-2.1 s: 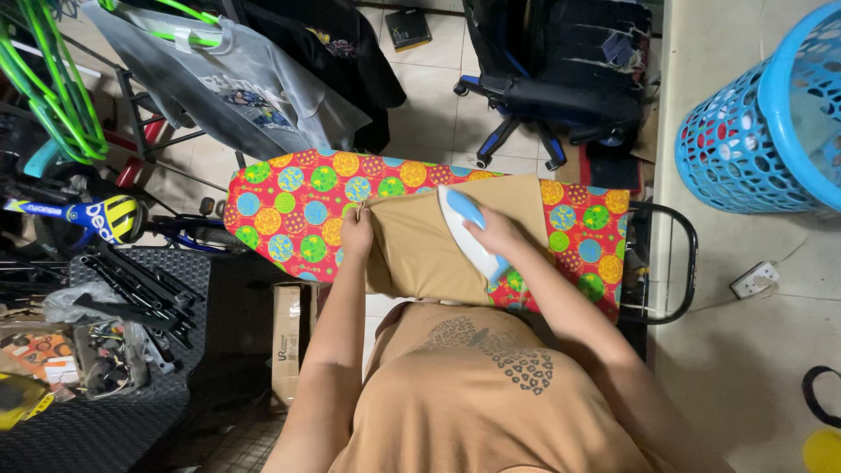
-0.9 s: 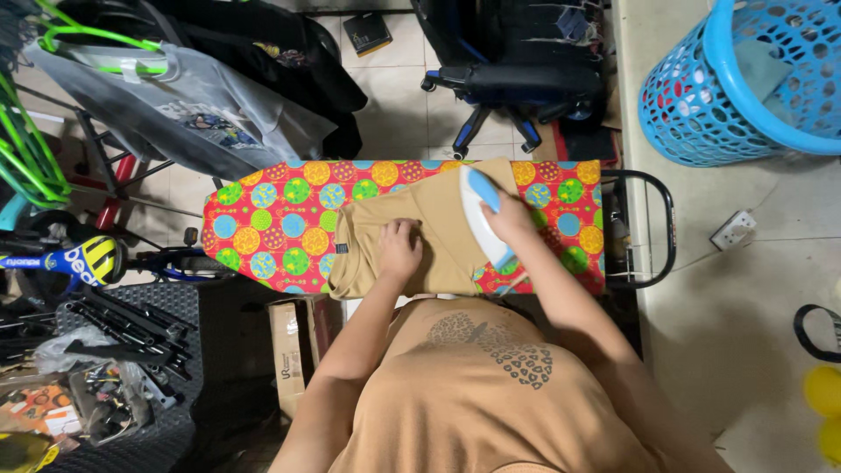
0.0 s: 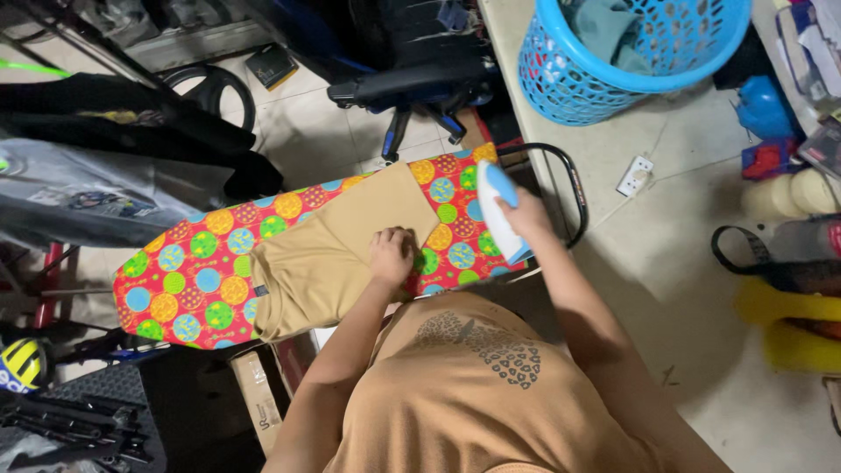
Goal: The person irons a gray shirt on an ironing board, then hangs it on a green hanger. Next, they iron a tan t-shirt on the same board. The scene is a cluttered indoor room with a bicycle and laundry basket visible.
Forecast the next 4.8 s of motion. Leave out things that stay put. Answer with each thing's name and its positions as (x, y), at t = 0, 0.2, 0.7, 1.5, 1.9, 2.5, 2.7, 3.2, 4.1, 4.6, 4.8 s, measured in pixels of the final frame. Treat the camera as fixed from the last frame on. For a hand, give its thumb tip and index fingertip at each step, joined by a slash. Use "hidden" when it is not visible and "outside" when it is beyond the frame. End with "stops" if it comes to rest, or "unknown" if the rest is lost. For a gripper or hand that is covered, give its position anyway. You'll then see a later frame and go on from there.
blue and white iron: (502, 212) (545, 196) (540, 192) (525, 190) stops
tan t-shirt: (339, 252) (339, 252) (339, 252) (351, 256) (354, 252) (337, 271) (343, 278) (344, 266) (375, 267) (390, 269) (399, 279)
left hand: (408, 247)/(407, 237) (422, 244)/(422, 233) (381, 244)/(379, 232) (340, 225)/(323, 216) (347, 228)/(335, 235) (257, 216)/(270, 210) (223, 234)/(235, 225) (189, 258)/(198, 249) (268, 253)/(282, 261) (308, 290)/(301, 281) (309, 315)/(319, 303)
right hand: (496, 200)/(508, 195) (536, 186)/(546, 189) (538, 189)/(555, 175) (397, 299)/(401, 294) (396, 283)/(398, 280) (431, 297)/(436, 292) (436, 278)/(432, 277) (456, 194)/(455, 189) (461, 211)/(474, 221) (480, 217)/(487, 212) (502, 232)/(504, 228)

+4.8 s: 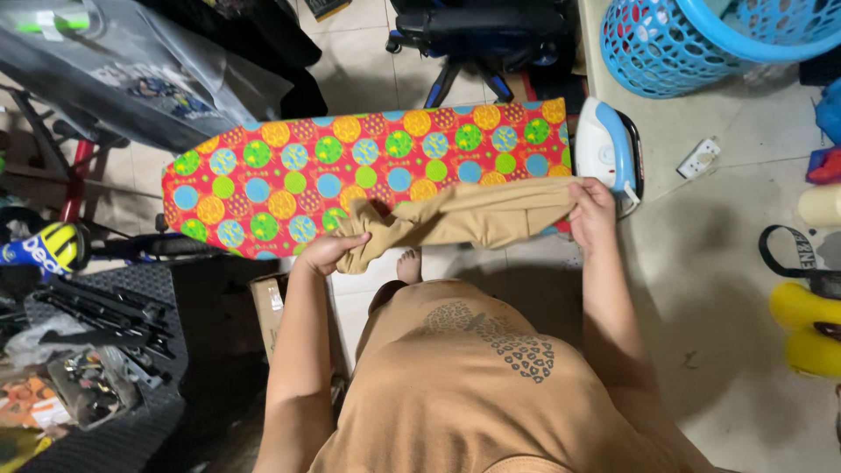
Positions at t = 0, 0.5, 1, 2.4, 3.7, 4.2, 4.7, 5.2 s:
tan t-shirt: (453, 218) (434, 235) (429, 197) (422, 182) (416, 180) (409, 177) (415, 178) (421, 174)
left hand: (366, 235)/(372, 227) (315, 236)/(314, 226) (272, 171)/(272, 159) (270, 86)/(272, 93) (283, 170)/(267, 177) (262, 182)/(256, 195) (272, 214)/(272, 217) (310, 215)/(300, 208)
right hand: (575, 185)/(577, 181) (594, 183)/(592, 181) (603, 135)/(603, 136) (569, 78)/(572, 81) (542, 155)/(558, 148) (537, 172)/(551, 161) (540, 187)/(558, 175) (558, 192)/(574, 181)

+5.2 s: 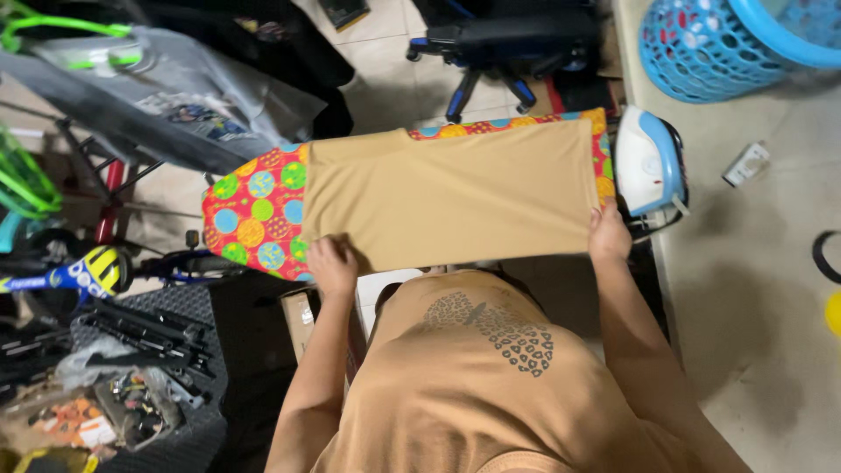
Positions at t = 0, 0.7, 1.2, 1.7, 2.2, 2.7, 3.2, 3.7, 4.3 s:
blue and white iron: (648, 162) (649, 164) (542, 200) (453, 205) (473, 193) (495, 181) (518, 180) (536, 164) (580, 170)
left hand: (345, 246)/(335, 241) (467, 214)/(452, 187) (437, 223)/(419, 201) (412, 224)/(396, 202) (411, 223)/(396, 200) (411, 223)/(396, 200) (410, 223)/(395, 201) (447, 204)/(435, 180) (449, 203)/(437, 179)
right hand: (593, 209)/(609, 196) (664, 167)/(688, 150) (556, 198)/(557, 195) (448, 201)/(461, 195) (471, 186)/(485, 180) (493, 173)/(506, 170) (518, 171)/(530, 166) (539, 152)/(551, 151) (586, 158)/(593, 164)

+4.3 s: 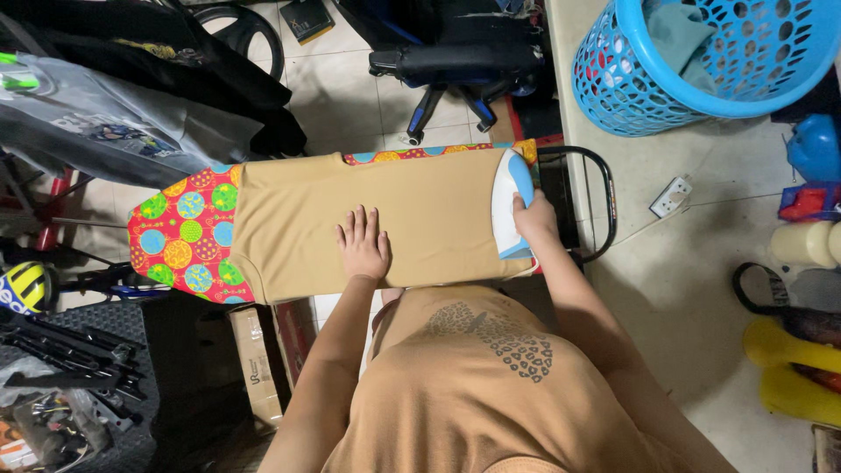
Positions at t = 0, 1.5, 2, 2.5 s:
blue and white iron: (514, 204) (488, 224) (483, 228) (475, 262)
right hand: (515, 195)/(524, 200) (489, 234)/(494, 219) (484, 236)/(490, 223) (479, 271)/(480, 258)

